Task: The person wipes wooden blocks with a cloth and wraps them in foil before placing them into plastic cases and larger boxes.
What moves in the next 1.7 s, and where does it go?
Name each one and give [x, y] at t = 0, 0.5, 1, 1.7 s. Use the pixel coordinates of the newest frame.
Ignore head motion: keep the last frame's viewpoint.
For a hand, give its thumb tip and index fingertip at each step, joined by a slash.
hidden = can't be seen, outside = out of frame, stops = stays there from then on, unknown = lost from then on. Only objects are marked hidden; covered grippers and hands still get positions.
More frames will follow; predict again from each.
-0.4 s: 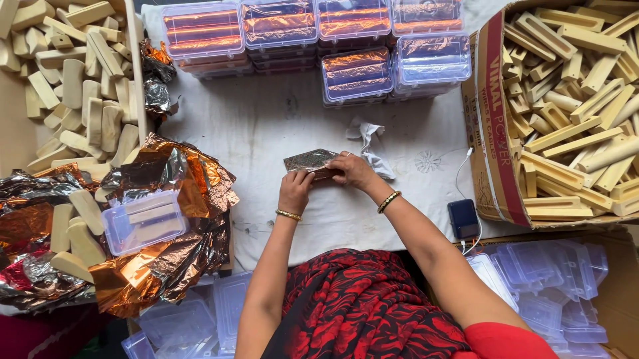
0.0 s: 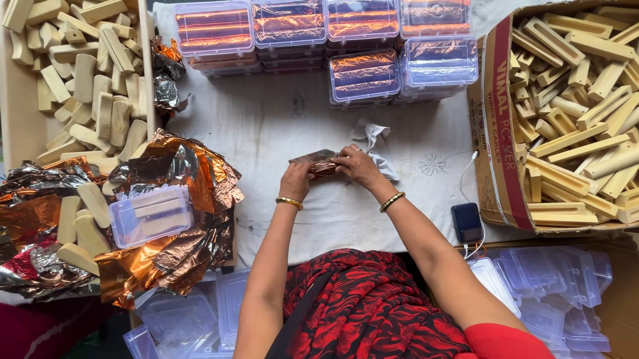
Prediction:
right hand: [336, 170]/[333, 160] [341, 171]/[336, 158] [335, 157]/[336, 148] [344, 158]/[339, 146]

